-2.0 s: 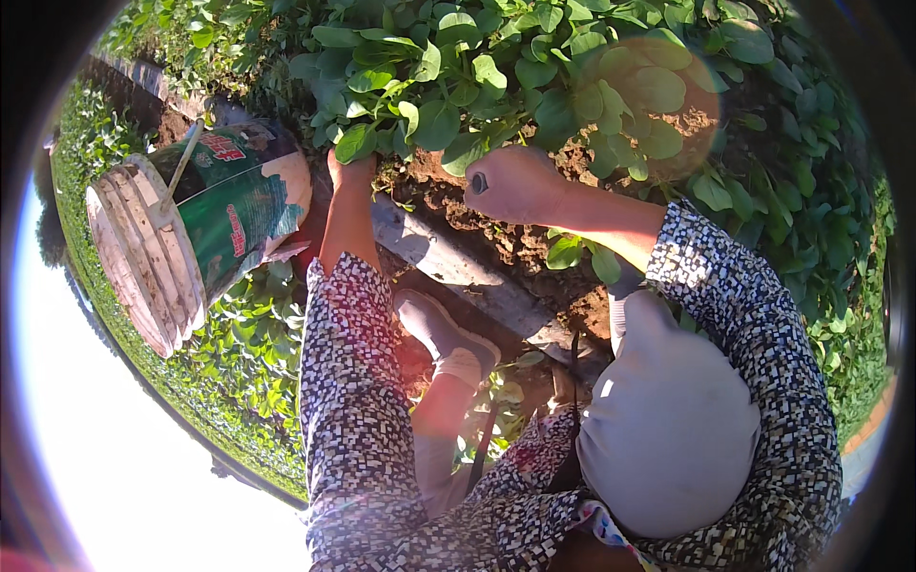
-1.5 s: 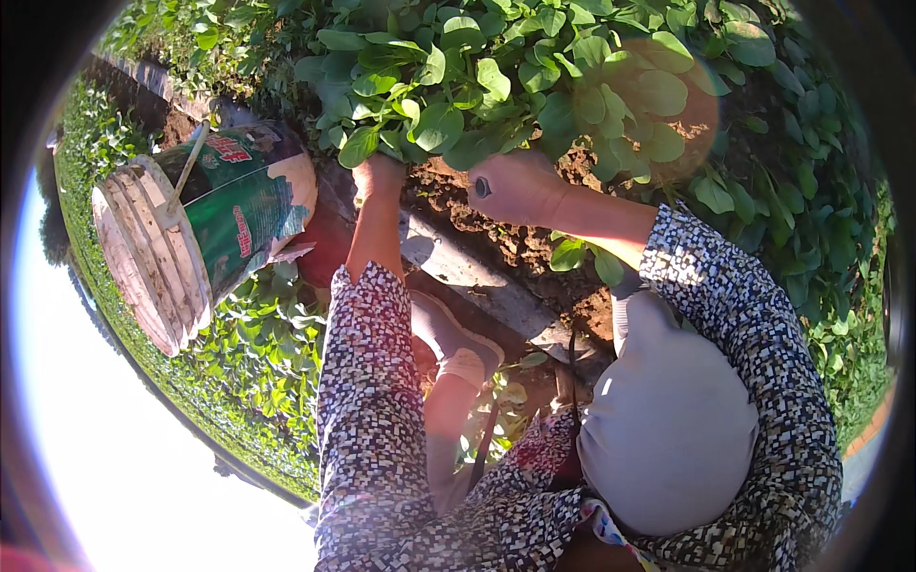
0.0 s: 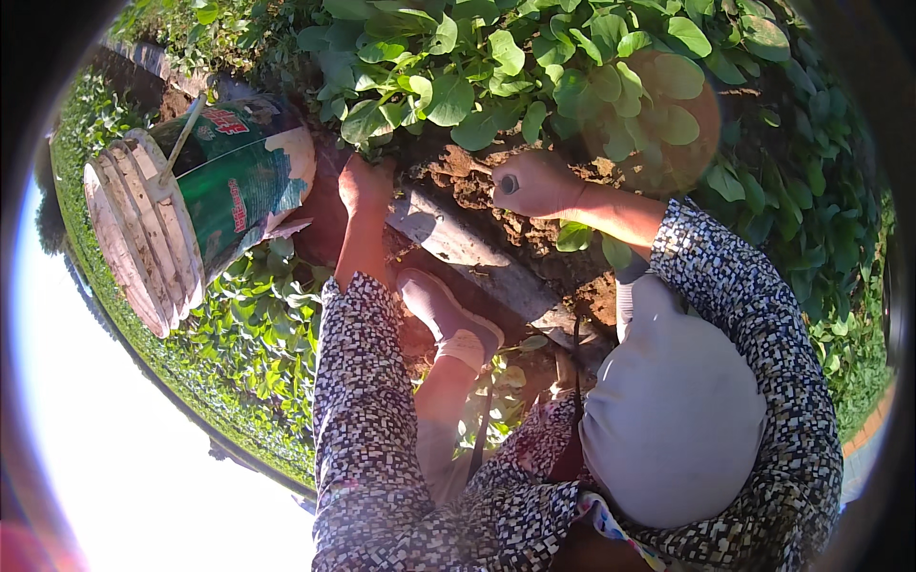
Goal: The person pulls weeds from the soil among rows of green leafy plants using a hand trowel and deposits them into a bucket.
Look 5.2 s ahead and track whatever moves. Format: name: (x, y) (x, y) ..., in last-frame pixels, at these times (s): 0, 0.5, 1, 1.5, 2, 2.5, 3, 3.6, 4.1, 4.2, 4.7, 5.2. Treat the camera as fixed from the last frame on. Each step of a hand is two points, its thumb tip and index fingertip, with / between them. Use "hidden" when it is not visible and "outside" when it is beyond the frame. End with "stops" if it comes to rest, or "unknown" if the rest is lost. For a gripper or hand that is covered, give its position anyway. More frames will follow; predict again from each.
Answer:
hand trowel: (487, 172) (475, 178) (510, 192) (526, 181) (511, 185) (573, 200) (594, 166) (600, 171) (564, 179) (561, 159) (559, 159) (516, 150)
small bunch of weeds: (375, 154) (370, 195) (355, 173) (354, 187) (333, 203) hidden hidden hidden hidden hidden hidden hidden
left hand: (383, 166)/(365, 164) (378, 171)/(382, 170) (377, 182)/(353, 172) (349, 198)/(348, 190) (358, 189)/(332, 172) (171, 218)/(138, 219) (504, 115)/(489, 91) (502, 137)/(479, 122) (488, 100)/(458, 92) (481, 98)/(454, 88) (444, 102)/(427, 93) (453, 68)/(438, 64)
right hand: (493, 196)/(506, 195) (486, 196)/(494, 195) (523, 218)/(532, 214) (534, 216)/(540, 211) (542, 218)/(549, 213) (576, 222)/(588, 219) (603, 203)/(610, 204) (593, 190)/(612, 193) (566, 203)/(577, 203) (558, 190)/(565, 188) (566, 185)/(571, 188) (522, 167)/(523, 159)

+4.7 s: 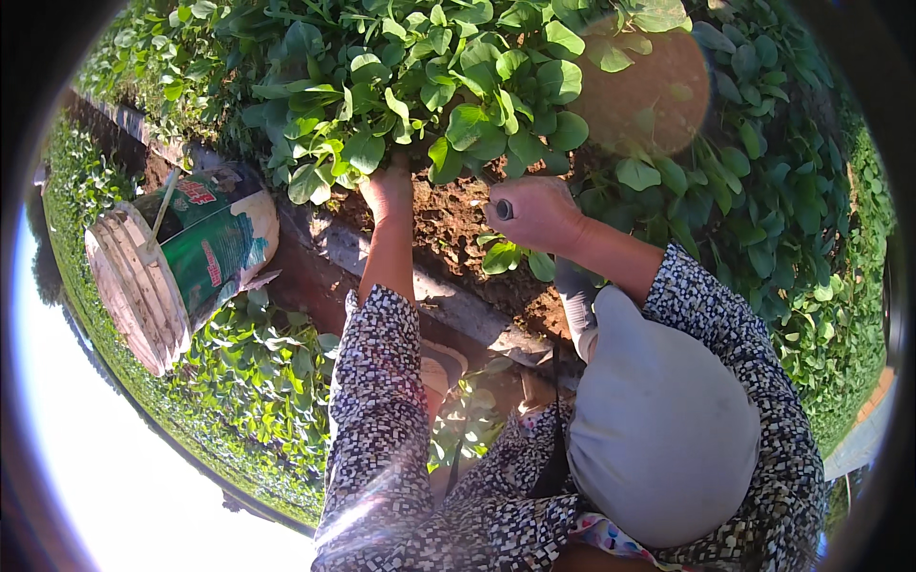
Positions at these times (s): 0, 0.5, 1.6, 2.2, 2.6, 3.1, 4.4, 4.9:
hand trowel: (490, 186) (455, 184) (535, 157) (543, 129) (552, 132) (562, 113) (513, 110) (484, 100)
large bunch of weeds: hidden hidden hidden hidden hidden hidden (409, 97) (389, 92)
left hand: (398, 146)/(384, 139) (402, 114)/(390, 112) (467, 128)/(444, 113) (435, 113)/(445, 111) (466, 90)/(461, 95) (518, 70)/(490, 74) (428, 91)/(429, 94) (404, 68)/(408, 65)
right hand: (497, 209)/(504, 212) (461, 198)/(463, 190) (552, 185)/(567, 182) (571, 149)/(588, 171) (563, 167)/(598, 175) (577, 136)/(612, 152) (527, 143)/(550, 153) (494, 140)/(513, 141)

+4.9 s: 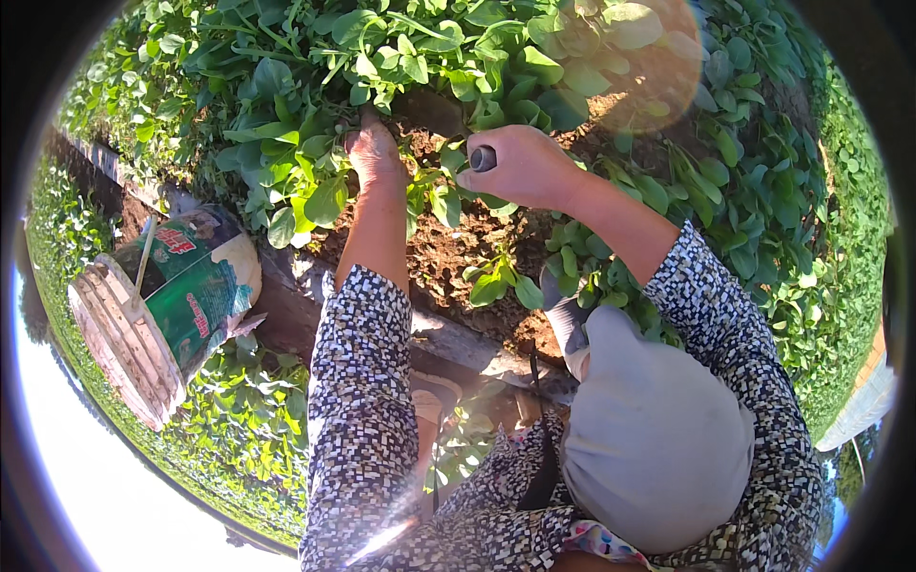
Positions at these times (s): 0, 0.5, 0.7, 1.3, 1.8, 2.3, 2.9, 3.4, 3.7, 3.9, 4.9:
hand trowel: (458, 133) (496, 126) (477, 128) (487, 119) (467, 127) (437, 115) (412, 107) (390, 112) (396, 114) (408, 121) (428, 161)
large bunch of weeds: (358, 126) (380, 105) (318, 99) (388, 82) (354, 113) (338, 99) (322, 77) (323, 78) (329, 82) (337, 103) (306, 137)
left hand: (372, 100)/(376, 96) (414, 106)/(401, 96) (351, 82)/(346, 84) (421, 92)/(413, 93) (378, 98)/(359, 101) (366, 93)/(365, 91) (365, 75)/(359, 73) (366, 60)/(355, 50) (364, 72)/(351, 58) (363, 78)/(352, 80) (322, 137)/(310, 135)
right hand: (470, 175)/(489, 172) (495, 151)/(523, 165) (480, 160)/(521, 172) (481, 142)/(515, 151) (470, 163)/(502, 168) (433, 148)/(461, 150) (428, 143)/(429, 139) (399, 125)/(409, 128) (411, 147)/(414, 139) (414, 138)/(427, 133) (433, 186)/(450, 190)

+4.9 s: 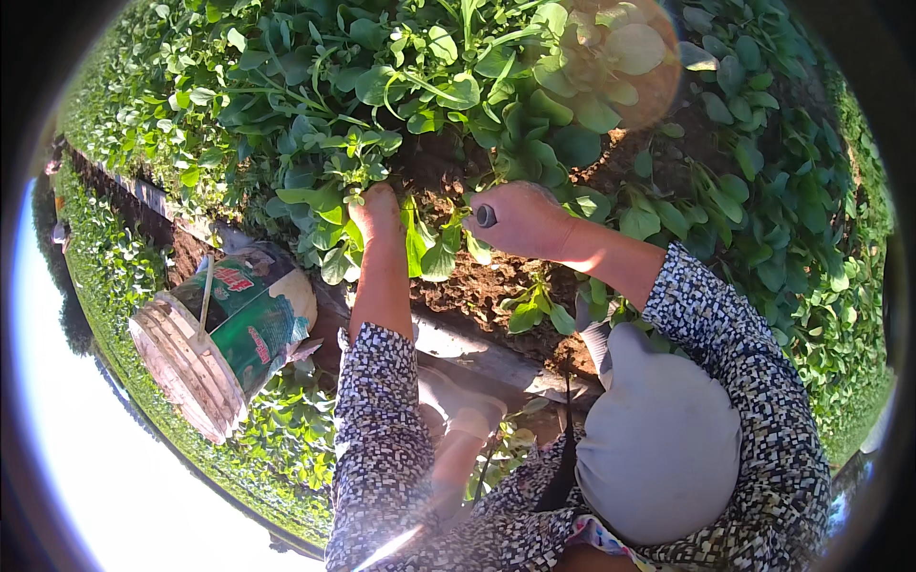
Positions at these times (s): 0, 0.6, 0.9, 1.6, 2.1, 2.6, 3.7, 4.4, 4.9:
hand trowel: (471, 200) (468, 194) (477, 188) (440, 186) (468, 160) (380, 176) (467, 164) (511, 195) (585, 211)
large bunch of weeds: (358, 172) (332, 161) (340, 149) (362, 133) (339, 139) (288, 131) (350, 123) (144, 354) (171, 344)
left hand: (373, 172)/(362, 169) (365, 161)/(368, 156) (370, 149)/(372, 143) (388, 142)/(365, 137) (380, 166)/(366, 161) (313, 135)/(313, 128) (374, 121)/(375, 120) (178, 345)/(157, 354) (182, 469)/(163, 435)
right hand: (477, 223)/(492, 226) (459, 217)/(482, 221) (464, 209)/(488, 216) (460, 204)/(456, 201) (465, 177)/(482, 183) (401, 187)/(398, 186) (469, 178)/(493, 181) (506, 211)/(518, 210) (717, 170)/(743, 264)

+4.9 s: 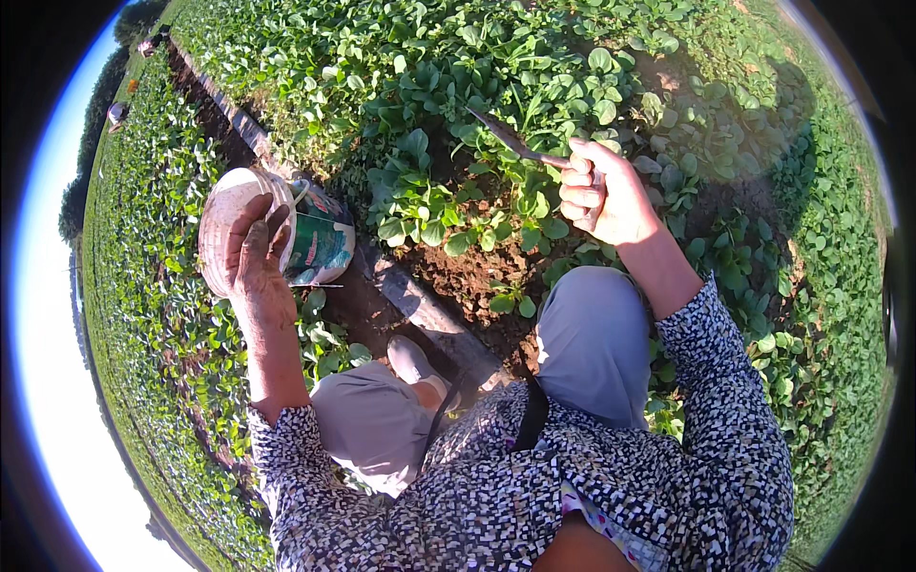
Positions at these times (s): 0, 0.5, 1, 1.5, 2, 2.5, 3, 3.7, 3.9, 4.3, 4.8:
hand trowel: (532, 153) (479, 203) (495, 195) (382, 203) (427, 194) (631, 194) (652, 224) (663, 205) (655, 198) (641, 207) hidden
large bunch of weeds: (224, 220) (258, 226) stops
left hand: (253, 226)/(255, 204) (370, 251)/(383, 233) (350, 302)/(357, 280) (365, 349)/(371, 320) (394, 305)/(401, 284) (463, 308)/(466, 299) unknown
right hand: (572, 146)/(587, 174) (505, 189)/(528, 221) (506, 183)/(523, 201) (402, 194)/(417, 206) (441, 195)/(471, 211) (625, 215)/(631, 224) (653, 235)/(664, 236) (654, 210)/(668, 210) (649, 205)/(662, 203) (646, 211)/(656, 212) (642, 220)/(646, 221)

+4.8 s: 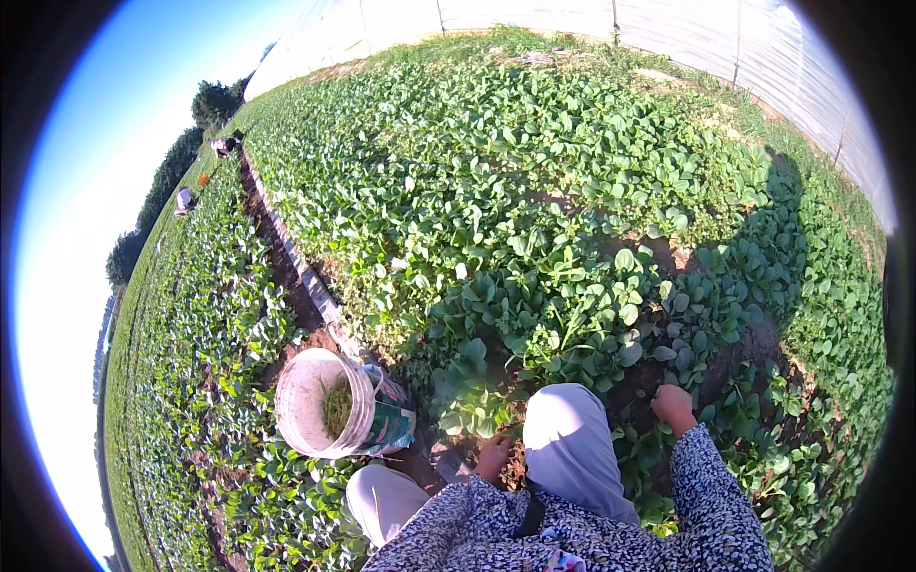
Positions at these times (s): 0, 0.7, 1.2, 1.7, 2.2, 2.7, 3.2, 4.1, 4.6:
hand trowel: hidden hidden hidden (690, 466) (669, 537) hidden hidden (703, 442) (673, 410)
left hand: (512, 439)/(515, 438) (467, 349)/(467, 333) (533, 313)/(541, 303) (539, 301)/(550, 294) (515, 310)/(524, 305) (408, 312)/(414, 296) (419, 309)/(428, 294) (539, 382)/(544, 378) (657, 358)/(660, 350)
right hand: (657, 403)/(661, 401) (657, 408)/(661, 405) (655, 418)/(659, 417) (676, 480)/(676, 486) (653, 545)/(651, 549) (671, 524)/(669, 529) (677, 501)/(676, 498) (693, 460)/(690, 474) (665, 431)/(666, 445)

